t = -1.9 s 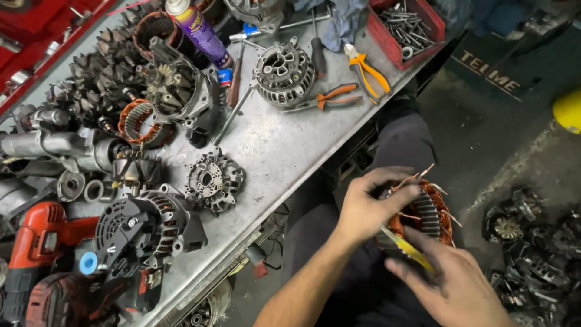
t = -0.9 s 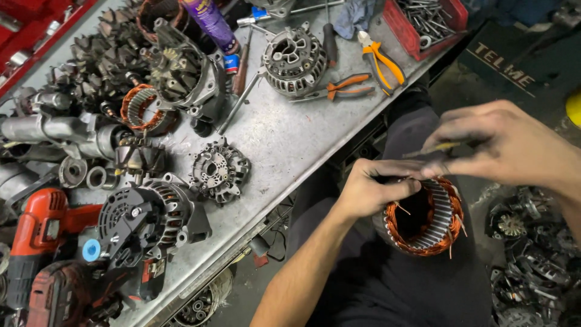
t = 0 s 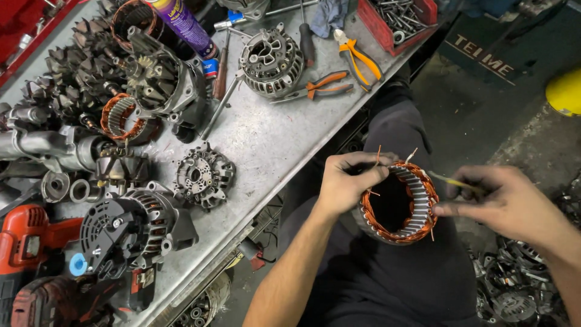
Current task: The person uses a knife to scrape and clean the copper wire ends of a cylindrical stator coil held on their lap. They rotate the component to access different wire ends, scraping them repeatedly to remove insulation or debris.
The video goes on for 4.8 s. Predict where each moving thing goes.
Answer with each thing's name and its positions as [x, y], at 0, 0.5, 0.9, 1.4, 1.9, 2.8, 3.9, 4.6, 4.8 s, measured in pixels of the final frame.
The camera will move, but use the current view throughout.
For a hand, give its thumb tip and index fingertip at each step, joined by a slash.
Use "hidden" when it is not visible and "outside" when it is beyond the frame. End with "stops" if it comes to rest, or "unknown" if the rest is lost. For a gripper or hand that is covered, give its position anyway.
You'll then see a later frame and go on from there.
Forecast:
copper-wound stator coil: [398, 203] [400, 203] [398, 201] [397, 206] [403, 208] [421, 223] [422, 216] [395, 167] [397, 164]
yellow utility knife: [458, 184] [469, 199] [460, 207] [445, 208] [448, 147] [471, 186] [474, 180] [456, 140] [473, 137]
left hand: [385, 169]/[388, 160] [389, 167]/[393, 157] [388, 167]/[390, 157] [389, 174]/[389, 168] [404, 173]/[402, 161] [436, 189]/[434, 172] [425, 190]/[425, 178] [419, 163]/[416, 153] [421, 160]/[417, 150]
right hand: [436, 209]/[450, 199] [439, 210]/[436, 182] [438, 206]/[434, 180] [421, 198]/[407, 169] [448, 174]/[481, 176] [496, 175]/[508, 169] [472, 181]/[498, 184] [464, 161]/[499, 165] [466, 147]/[501, 153]

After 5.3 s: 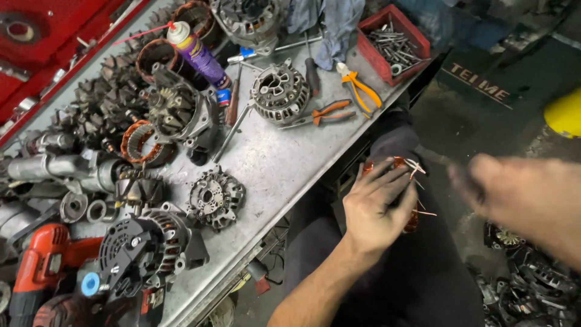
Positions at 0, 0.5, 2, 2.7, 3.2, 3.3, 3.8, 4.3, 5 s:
copper-wound stator coil: [394, 191] [397, 192] [398, 190] [387, 192] [388, 193] [392, 194] [392, 196] [388, 193] [422, 205]
yellow utility knife: [463, 174] [436, 182] [448, 184] [444, 159] [479, 183] [461, 193] [478, 150] [431, 168] [482, 207]
left hand: [412, 188]/[409, 178] [417, 188]/[414, 179] [425, 190]/[422, 182] [407, 188]/[404, 177] [418, 203]/[415, 192] [425, 203]/[422, 191] [415, 193]/[411, 183] [389, 172]/[389, 160] [407, 163]/[412, 157]
right hand: [448, 183]/[491, 190] [447, 178]/[487, 180] [458, 182]/[494, 186] [452, 174]/[483, 176] [464, 189]/[496, 194] [463, 194]/[497, 199] [475, 178]/[505, 186] [438, 171]/[428, 171] [478, 215]/[465, 216]

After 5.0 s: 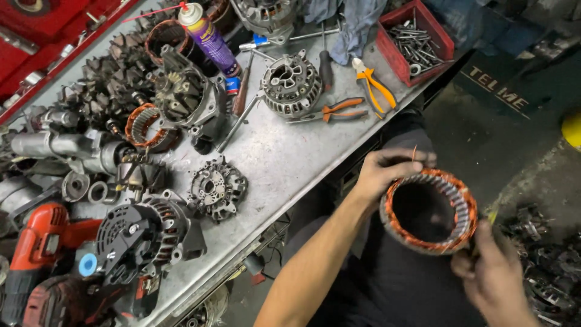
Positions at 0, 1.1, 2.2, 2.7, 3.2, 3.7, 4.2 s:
copper-wound stator coil: [428, 211] [400, 242] [417, 229] [417, 238] [426, 243] [427, 243] [430, 249]
yellow utility knife: [491, 218] hidden [476, 194] [471, 171] [502, 214] [503, 188] [484, 216]
left hand: [417, 167]/[423, 161] [402, 203]/[409, 194] [434, 196]/[438, 187] [438, 215]/[442, 206] [449, 208]/[445, 203] [446, 207]/[444, 202] [446, 211]/[443, 208]

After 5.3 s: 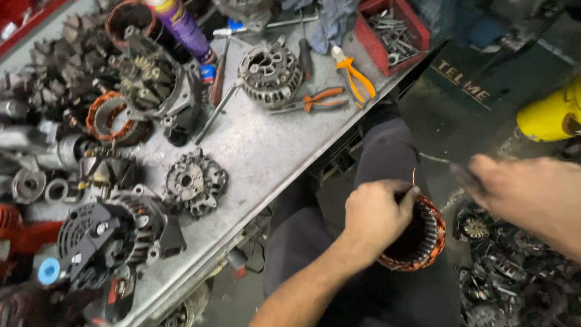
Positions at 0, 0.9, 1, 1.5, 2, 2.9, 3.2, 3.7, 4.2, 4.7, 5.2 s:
copper-wound stator coil: [409, 232] [418, 237] [430, 242] [439, 247] [438, 248] [430, 242] [429, 222] [428, 212] [425, 213] stops
yellow utility knife: [454, 167] [464, 201] [457, 194] [491, 192] [494, 180] [474, 174] [478, 169] [461, 136] [440, 136] [443, 143] [442, 156]
left hand: [416, 188]/[411, 185] [430, 198]/[428, 192] [435, 200]/[430, 199] [447, 202]/[430, 214] [445, 204]/[431, 214] [436, 203]/[433, 196] [425, 185]/[422, 181] [419, 170]/[416, 166] [414, 169]/[410, 166] stops
right hand: [459, 185]/[489, 174] [465, 200]/[487, 199] [462, 208]/[490, 209] [483, 195]/[508, 200] [498, 207]/[488, 188] [477, 199]/[490, 183] [473, 187]/[491, 183] [452, 155]/[483, 152] [443, 157]/[464, 150] [446, 156]/[470, 152] [451, 145]/[472, 141]

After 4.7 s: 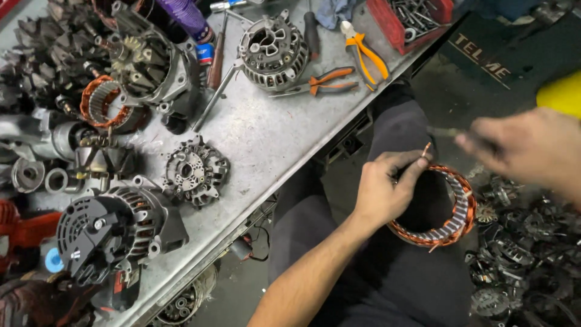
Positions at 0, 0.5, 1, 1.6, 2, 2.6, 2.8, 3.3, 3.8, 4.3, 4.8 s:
copper-wound stator coil: [431, 205] [432, 208] [439, 204] [439, 201] [446, 196] [450, 214] [446, 214] [435, 208] [432, 206] [434, 207] [428, 215]
yellow utility knife: [458, 135] [455, 149] [470, 135] [469, 177] [557, 158] [494, 182] [481, 183] [481, 167] [483, 151] [492, 156] [450, 177]
left hand: [424, 162]/[426, 154] [424, 162]/[424, 156] [433, 164]/[433, 155] [439, 186]/[440, 157] [456, 189]/[453, 167] [450, 187]/[454, 178] [443, 183]/[450, 176] [429, 184]/[437, 169] [422, 185]/[431, 172] [421, 187]/[430, 174] [416, 186]/[425, 178]
right hand: [460, 149]/[486, 146] [467, 138]/[489, 134] [467, 151]/[489, 141] [482, 162]/[514, 172] [502, 190]/[521, 183] [484, 182]/[520, 191] [479, 175]/[518, 184] [469, 178]/[495, 176] [468, 169]/[506, 174] [462, 169]/[502, 178] [455, 168]/[489, 171]

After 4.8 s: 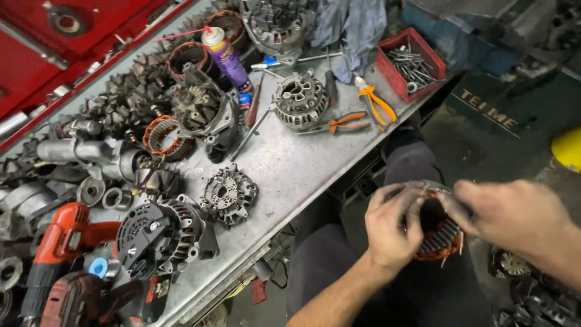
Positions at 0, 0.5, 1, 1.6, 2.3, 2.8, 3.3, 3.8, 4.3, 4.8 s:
copper-wound stator coil: [429, 222] [433, 217] [448, 211] [439, 214] [430, 211] [433, 214] [444, 212] [446, 213] [445, 215] [448, 205]
yellow utility knife: [451, 193] [466, 206] [519, 218] [499, 190] [462, 154] [480, 176] [476, 199] [496, 196] [510, 201] [503, 209]
left hand: [416, 196]/[422, 189] [442, 215]/[441, 193] [473, 217]/[475, 198] [439, 188]/[443, 181] [417, 177]/[420, 172] [421, 190]/[425, 177] [438, 203]/[444, 180] [441, 204]/[447, 184] [449, 208]/[452, 186] [467, 212]/[465, 189]
right hand: [454, 185]/[486, 187] [474, 216]/[508, 218] [508, 218]/[549, 234] [494, 194]/[514, 201] [453, 173]/[485, 177] [460, 172]/[492, 176] [475, 185]/[508, 195] [479, 199]/[508, 207] [494, 187]/[520, 197] [501, 205]/[534, 223]

